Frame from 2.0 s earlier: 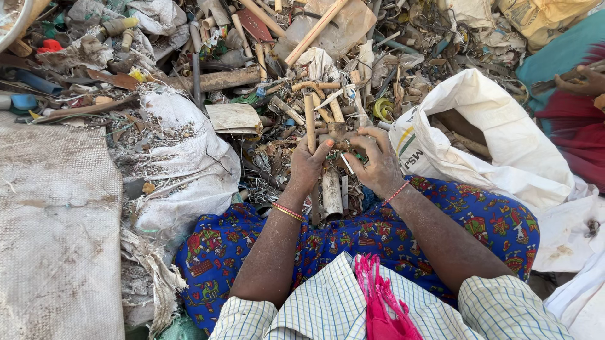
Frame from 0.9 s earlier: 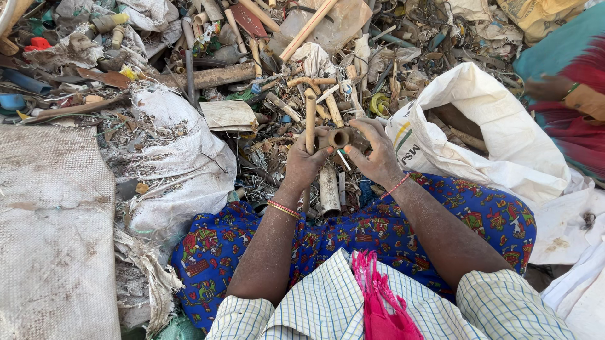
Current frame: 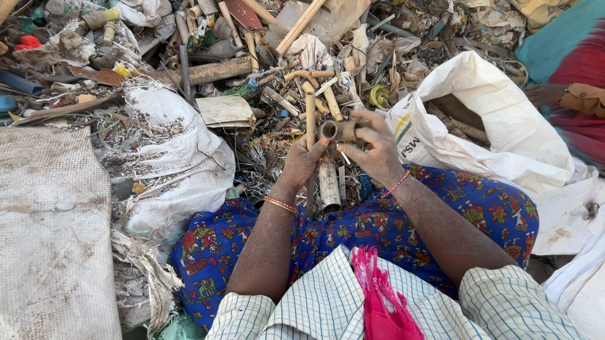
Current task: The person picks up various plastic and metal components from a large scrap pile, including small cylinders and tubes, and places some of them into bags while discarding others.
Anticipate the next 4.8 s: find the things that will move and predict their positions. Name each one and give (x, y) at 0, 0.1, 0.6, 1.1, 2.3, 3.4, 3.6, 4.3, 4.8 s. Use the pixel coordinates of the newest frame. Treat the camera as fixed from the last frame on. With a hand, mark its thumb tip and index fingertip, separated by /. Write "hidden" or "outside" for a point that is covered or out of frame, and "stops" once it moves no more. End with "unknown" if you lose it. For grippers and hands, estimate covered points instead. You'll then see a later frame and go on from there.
thin tan pipe: (310, 142) (310, 142) (302, 139) (391, 80) hidden hidden hidden hidden hidden
brown pipe elbow fitting: (338, 130) (342, 137) (338, 125) (435, 87) hidden hidden hidden hidden hidden
short yellow plastic tube: (333, 103) (333, 103) (333, 103) (333, 103) (333, 103) (342, 149) (343, 146) (302, 115) (342, 132)
short yellow plastic tube: (317, 99) (317, 99) (317, 99) (317, 99) (317, 99) (317, 99) (317, 99) (316, 113) (315, 115)
left hand: (329, 140)/(330, 140) (326, 140)/(330, 141) (298, 124)/(312, 116) (309, 126)/(310, 112) (291, 128)/(293, 127) (306, 141)/(296, 130) (310, 141)/(297, 129) (291, 118)/(284, 114) (322, 144)/(312, 121)
right hand: (340, 150)/(348, 137) (339, 152)/(341, 139) (345, 140)/(340, 134) (427, 103)/(431, 97) (327, 135)/(327, 119) (316, 129)/(317, 113) (317, 128)/(318, 112) (322, 125)/(325, 113) (304, 107)/(308, 103)

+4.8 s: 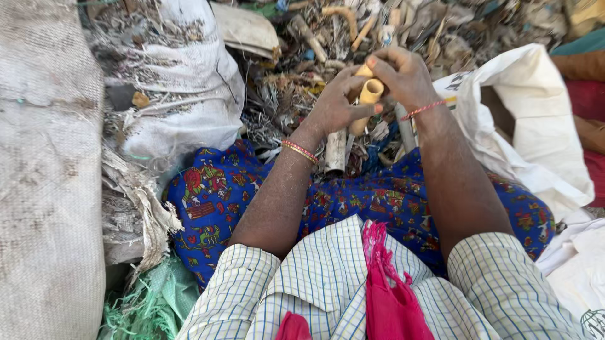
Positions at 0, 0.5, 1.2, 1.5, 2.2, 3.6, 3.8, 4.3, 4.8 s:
short yellow plastic tube: (368, 99) (317, 85) (321, 86) (331, 90) (326, 86) (320, 82) (324, 86) (291, 100) (289, 115)
short yellow plastic tube: (364, 73) (291, 60) (298, 64) (320, 66) (329, 65) (316, 60) (332, 64) (304, 110) (300, 124)
small yellow plastic tube: hidden hidden (353, 104) (368, 103) (346, 73) (337, 65) (351, 73) (340, 96) (337, 110)
clump of shredded scraps and sticks: hidden hidden hidden hidden hidden (382, 83) (422, 82) outside hidden
left hand: (382, 111)/(373, 80) (327, 66)/(306, 63) (333, 70)/(313, 68) (343, 94)/(331, 75) (357, 82)/(342, 77) (349, 74)/(335, 72) (360, 82)/(346, 76) (342, 89)/(338, 78) (334, 97)/(329, 84)
right hand: (373, 61)/(375, 57) (329, 143)/(319, 135) (355, 101)/(357, 101) (381, 99)/(380, 94) (378, 82)/(375, 77) (390, 98)/(386, 81) (434, 98)/(435, 82) outside outside

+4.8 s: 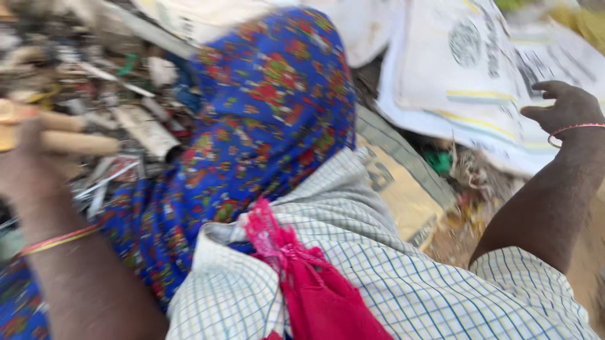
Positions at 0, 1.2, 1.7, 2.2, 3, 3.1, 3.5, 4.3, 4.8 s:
short yellow plastic tube: (74, 144) (38, 180) (105, 90) outside hidden hidden hidden hidden hidden
short yellow plastic tube: (59, 167) outside (52, 68) outside hidden hidden hidden hidden hidden
small yellow plastic tube: (55, 122) (66, 74) (59, 54) outside hidden hidden hidden hidden hidden
crumpled tan plastic wrapping: hidden hidden hidden hidden hidden hidden hidden (32, 13) (31, 40)
tan plastic tee fitting: hidden hidden hidden hidden hidden hidden hidden (94, 59) (65, 86)
left hand: (23, 116)/outside outside outside/(16, 67) outside outside outside (51, 100)/(40, 94) (37, 91)/(17, 100) (60, 113)/(6, 92)
right hand: (521, 113)/(536, 87) (70, 67)/(47, 63) (77, 99)/(46, 36) outside (99, 159)/(71, 148) (69, 164)/(31, 148) (71, 141)/(51, 141) (85, 64)/(76, 39) (75, 100)/(51, 76)

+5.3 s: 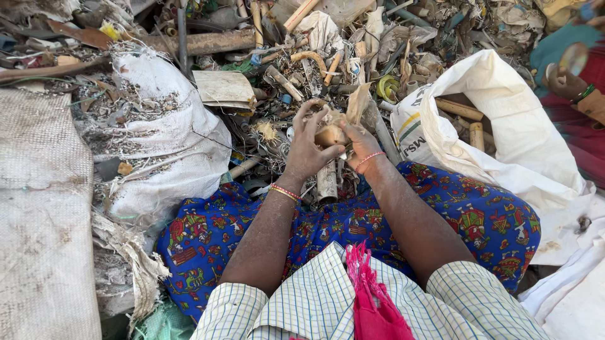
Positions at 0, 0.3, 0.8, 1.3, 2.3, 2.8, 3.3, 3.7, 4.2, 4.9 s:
crumpled tan plastic wrapping: (355, 108) (362, 112) (362, 117) (309, 131) (282, 120) (267, 123) (247, 114) (241, 102) (283, 103) hidden
tan plastic tee fitting: (330, 135) (339, 129) (304, 118) (326, 130) (480, 94) (474, 131) stops
long brown pipe: hidden hidden hidden hidden hidden hidden hidden (328, 123) (389, 92) (320, 62)
tangle of shredded plastic strips: hidden hidden hidden hidden hidden hidden hidden (344, 124) (345, 116) (327, 140)
left hand: (344, 151)/(324, 109) (341, 149)/(335, 123) (304, 118)/(309, 121) (319, 125)/(330, 126) (302, 118)/(301, 109) (255, 102)/(247, 91) (256, 104)/(245, 93) (263, 95)/(256, 84) (306, 107)/(303, 103) (338, 124)/(323, 118)
right hand: (343, 121)/(335, 119) (353, 120)/(342, 118) (360, 119)/(355, 113) (327, 160)/(334, 131) (470, 90)/(487, 72) (324, 145)/(323, 131) (275, 153)/(275, 136) (350, 125)/(344, 117) (408, 115)/(409, 92) (345, 132)/(344, 120)

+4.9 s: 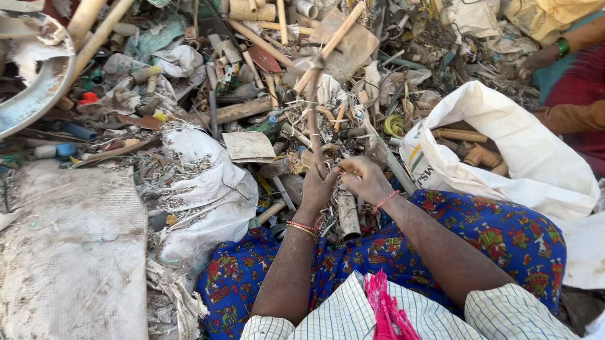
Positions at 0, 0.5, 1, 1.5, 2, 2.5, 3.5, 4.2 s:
long brown pipe: (314, 118) (398, 117) (334, 175) (340, 158) (338, 161) (364, 178) (394, 158) (380, 139)
tangle of shredded plastic strips: (331, 184) (352, 192) (305, 180) (298, 168) (303, 178) (317, 188) (320, 194) (319, 195)
left hand: (338, 169)/(325, 165) (346, 195)/(342, 187) (291, 159)/(283, 156) (273, 161)/(272, 158) (288, 156)/(294, 157) (306, 168)/(301, 163) (315, 184)/(294, 167) (305, 162)/(303, 158)
right hand: (345, 175)/(343, 164) (380, 144)/(382, 142) (351, 185)/(347, 169) (360, 172)/(362, 153) (356, 173)/(351, 153) (334, 180)/(333, 158) (358, 165)/(351, 153) (363, 147)/(391, 139)

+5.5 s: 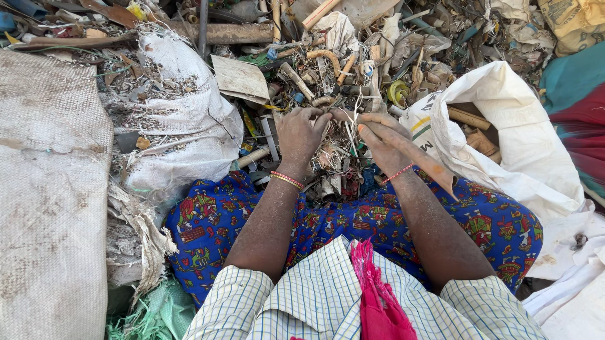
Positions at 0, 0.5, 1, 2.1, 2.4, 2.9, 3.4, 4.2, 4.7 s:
long brown pipe: (397, 144) (315, 188) (325, 192) (316, 196) (318, 197) (318, 198) (319, 199) (322, 193) (318, 197)
tangle of shredded plastic strips: (330, 153) (320, 150) (342, 155) (344, 158) (347, 159) (346, 162) (350, 161) (344, 160) (338, 163)
left hand: (328, 117)/(318, 118) (311, 109)/(307, 112) (337, 126)/(338, 116) (343, 130)/(345, 125) (346, 135)/(342, 120) (347, 134)/(340, 118) (346, 138)/(343, 125) (336, 137)/(341, 122) (324, 124)/(326, 121)
right hand: (362, 129)/(362, 123) (324, 167)/(324, 152) (349, 129)/(351, 120) (353, 133)/(354, 132) (353, 131)/(354, 132) (356, 130)/(354, 131) (351, 131)/(356, 123) (346, 135)/(346, 130) (342, 141)/(344, 136)

